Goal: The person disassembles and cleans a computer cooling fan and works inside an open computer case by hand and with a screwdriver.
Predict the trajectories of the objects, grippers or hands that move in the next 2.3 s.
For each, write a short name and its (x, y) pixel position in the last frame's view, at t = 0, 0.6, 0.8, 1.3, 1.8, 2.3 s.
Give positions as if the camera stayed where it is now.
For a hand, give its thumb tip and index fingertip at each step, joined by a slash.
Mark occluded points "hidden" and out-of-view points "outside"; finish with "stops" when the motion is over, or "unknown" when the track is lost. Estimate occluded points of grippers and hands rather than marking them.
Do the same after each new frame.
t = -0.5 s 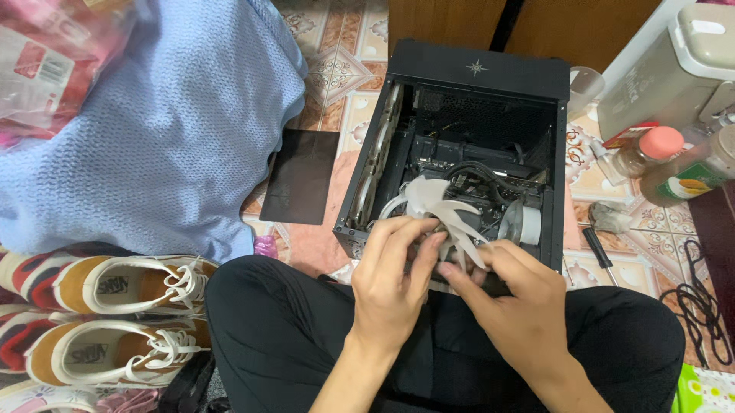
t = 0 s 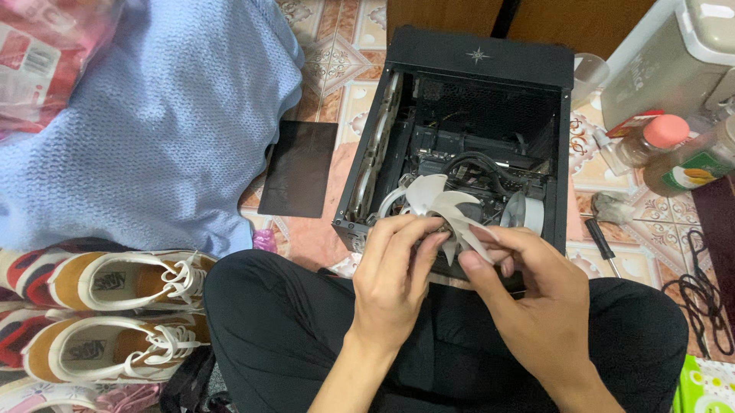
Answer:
white plastic fan rotor: (444, 220) (453, 226) (456, 230) (464, 235) (485, 245) (486, 247)
left hand: (436, 238)/(434, 222) (448, 244)/(441, 227) (453, 251)/(446, 233) (459, 245)/(455, 230) (477, 259)/(470, 245) (463, 265)/(456, 249)
right hand: (468, 258)/(476, 231) (467, 267)/(478, 233) (468, 266)/(485, 226) (469, 261)/(481, 221) (468, 276)/(473, 204) (472, 292)/(464, 203)

